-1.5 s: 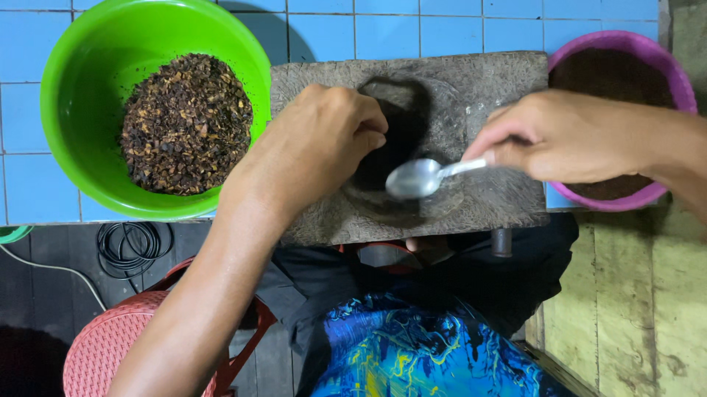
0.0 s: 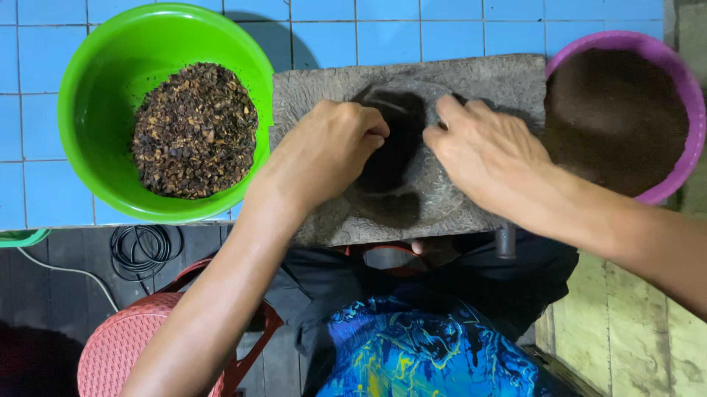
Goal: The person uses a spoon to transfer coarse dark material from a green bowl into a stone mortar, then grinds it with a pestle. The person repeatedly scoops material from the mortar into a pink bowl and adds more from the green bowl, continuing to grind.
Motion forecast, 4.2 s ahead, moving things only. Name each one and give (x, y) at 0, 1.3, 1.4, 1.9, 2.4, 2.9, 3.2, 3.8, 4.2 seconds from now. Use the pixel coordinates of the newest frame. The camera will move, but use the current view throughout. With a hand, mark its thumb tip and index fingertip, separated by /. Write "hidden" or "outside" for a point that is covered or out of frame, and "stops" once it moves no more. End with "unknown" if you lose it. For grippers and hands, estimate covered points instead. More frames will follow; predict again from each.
metal spoon: hidden (671, 142) (697, 114) (155, 198) (95, 195) (144, 160) (192, 146) (222, 126) (248, 146)
left hand: (378, 139)/(381, 141) (678, 132)/(642, 150) (671, 131)/(612, 161) (153, 197)/(211, 200) (101, 202)/(124, 175) (99, 209)/(158, 204) (56, 189)/(90, 168) (64, 184)/(90, 160) (132, 167)/(147, 160)
right hand: (451, 145)/(446, 146) (686, 163)/(642, 182) outside/(664, 166) (261, 220)/(270, 225) (165, 223)/(148, 203) (160, 169)/(161, 153) (204, 145)/(226, 137) (241, 110)/(256, 120) (262, 131)/(271, 130)

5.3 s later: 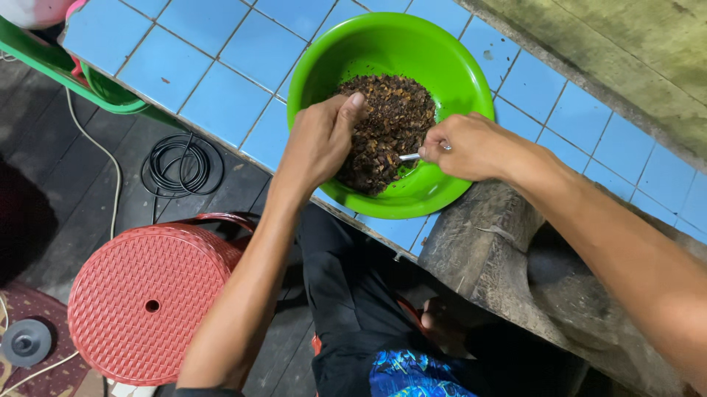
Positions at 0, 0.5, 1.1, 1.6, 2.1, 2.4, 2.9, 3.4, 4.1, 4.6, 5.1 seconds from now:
metal spoon: (413, 157) (435, 143) (537, 175) (679, 294) (619, 263) (615, 266) (608, 269) (567, 189) (422, 169) (401, 178) (400, 167)
left hand: (358, 92)/(365, 119) (344, 72)/(385, 102) (441, 104)/(508, 136) (641, 201)/(644, 237) (688, 228)/(631, 231) (689, 233)/(646, 237) (693, 229)/(649, 237) (412, 138)/(438, 134) (348, 152)/(351, 163) (347, 145)/(352, 157) (352, 139)/(341, 156)
right hand: (434, 151)/(436, 169) (454, 138)/(466, 163) (566, 169)/(581, 200) outside/(706, 321) (662, 292)/(659, 289) (630, 284)/(626, 288) (650, 304)/(638, 288) (612, 195)/(596, 205) (450, 168)/(452, 175) (414, 174)/(418, 177) (424, 161)/(417, 164)

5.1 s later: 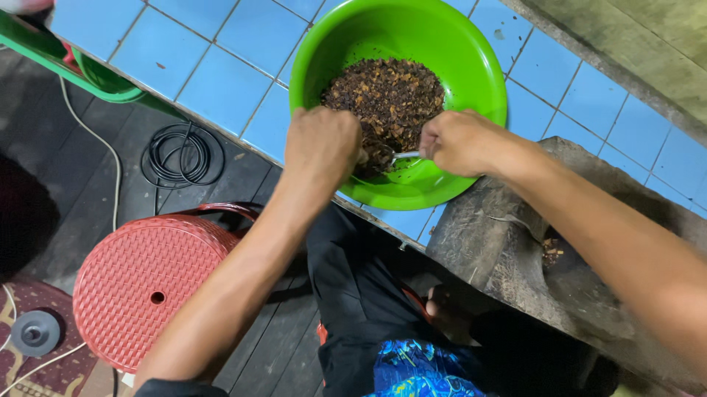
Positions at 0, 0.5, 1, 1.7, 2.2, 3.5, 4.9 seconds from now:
metal spoon: (408, 154) (428, 147) (573, 199) (605, 262) (657, 267) (400, 165) (411, 143)
left hand: (358, 126)/(346, 144) (356, 66)/(376, 93) (511, 119)/(556, 127) outside/(679, 216) (687, 219)/(662, 205) (369, 95)/(368, 136) (344, 136)/(342, 135)
right hand: (433, 148)/(426, 152) (461, 143)/(449, 152) (620, 199)/(611, 215) (658, 300)/(637, 287) outside/(685, 282) (432, 157)/(420, 165) (452, 147)/(444, 151)

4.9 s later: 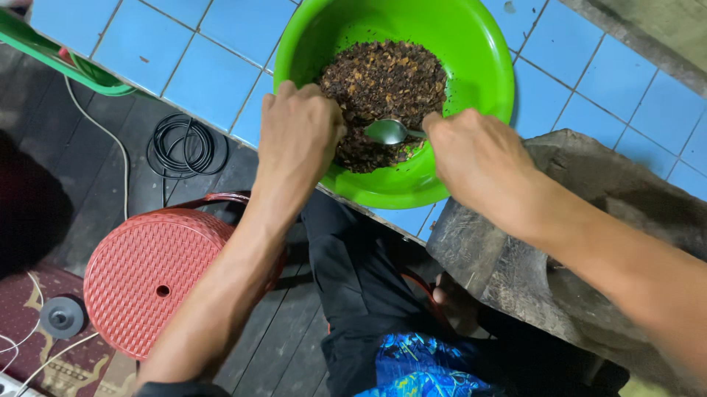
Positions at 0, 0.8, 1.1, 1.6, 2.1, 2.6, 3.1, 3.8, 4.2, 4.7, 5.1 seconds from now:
metal spoon: (407, 133) (394, 149) (406, 136) (577, 198) (682, 266) (645, 267) (700, 295) (676, 248) (648, 195) (608, 198) (602, 226)
left hand: (337, 126)/(334, 125) (335, 126)/(333, 134) (348, 76)/(348, 90) (521, 110)/(565, 121) outside/(705, 233) outside/(700, 241) (696, 299)/(704, 278) (670, 266)/(635, 267) (687, 217)/(654, 228) (638, 217)/(622, 216) (613, 244)/(604, 237)
right hand: (451, 138)/(443, 142) (421, 146)/(416, 157) (439, 133)/(432, 143) (633, 211)/(619, 229) outside outside/(690, 295) outside outside outside/(702, 213) (692, 227)/outside (655, 272)/(642, 288)

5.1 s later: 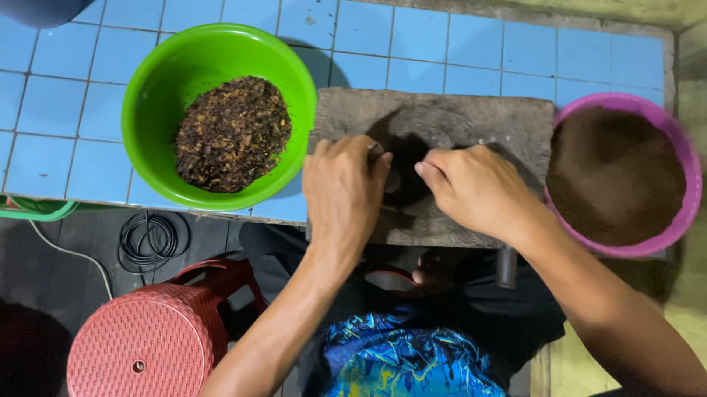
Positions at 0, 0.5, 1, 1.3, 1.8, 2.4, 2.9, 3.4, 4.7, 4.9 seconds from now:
metal spoon: (376, 151) (379, 168) (379, 168) (379, 168) (379, 168) (379, 168) (379, 168) (378, 174) (384, 144) (383, 145)
long dark pestle: (506, 266) (506, 266) (515, 213) (517, 218) (604, 206) (555, 198) (540, 171) (542, 170) (480, 150) (493, 147)
left hand: (388, 160)/(375, 158) (421, 143)/(399, 104) (588, 305)/(573, 299) (567, 306)/(558, 298) (645, 259)/(670, 233) (554, 186)/(600, 181) (531, 195)/(542, 140) (375, 155)/(349, 133) (379, 144)/(394, 129) (377, 144)/(394, 129)
right hand: (427, 168)/(438, 185) (581, 157)/(561, 169) (515, 256)/(521, 274) (503, 253)/(500, 249) (585, 275)/(601, 302) (587, 236)/(618, 222) (563, 135)/(561, 153) (578, 134)/(564, 165) (468, 127)/(470, 151) (502, 110)/(506, 149)

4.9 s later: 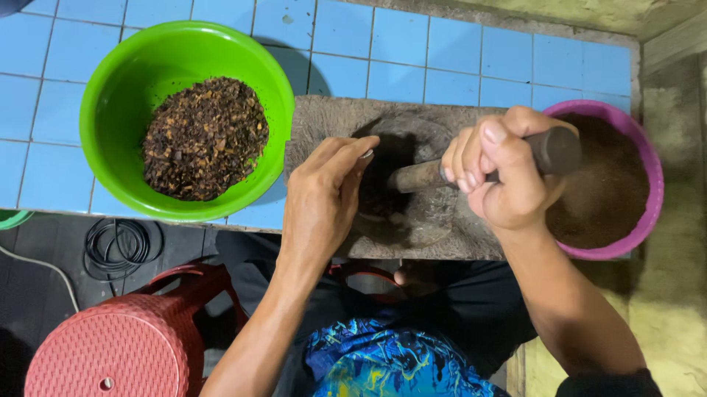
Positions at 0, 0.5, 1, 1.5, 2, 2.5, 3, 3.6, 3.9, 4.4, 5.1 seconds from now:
metal spoon: (367, 156) (370, 160) (370, 164) (388, 176) (373, 174) (367, 155) (363, 154) (379, 196) (375, 177) (353, 152) hidden
long dark pestle: (477, 165) (451, 165) (461, 172) (528, 203) (530, 203) (466, 184) (457, 166) (537, 205) (520, 202) (466, 176) (491, 196)
left hand: (360, 157)/(378, 141) (366, 158)/(378, 143) (360, 162)/(379, 145) (381, 175)/(399, 168) (372, 172)/(391, 167) (361, 157)/(379, 138) (358, 154)/(373, 136) (365, 202)/(393, 187) (366, 179)/(387, 169) (351, 155)/(367, 138) (364, 165)/(392, 146)
right hand: (487, 129)/(490, 167) (428, 134)/(445, 171) (454, 143)/(458, 159) (603, 201)/(583, 232) (581, 181)/(572, 218) (468, 155)/(475, 187) (445, 132)/(456, 167) (607, 206)/(592, 242) (566, 183)/(574, 210) (467, 139)/(473, 178) (500, 173)/(499, 216)

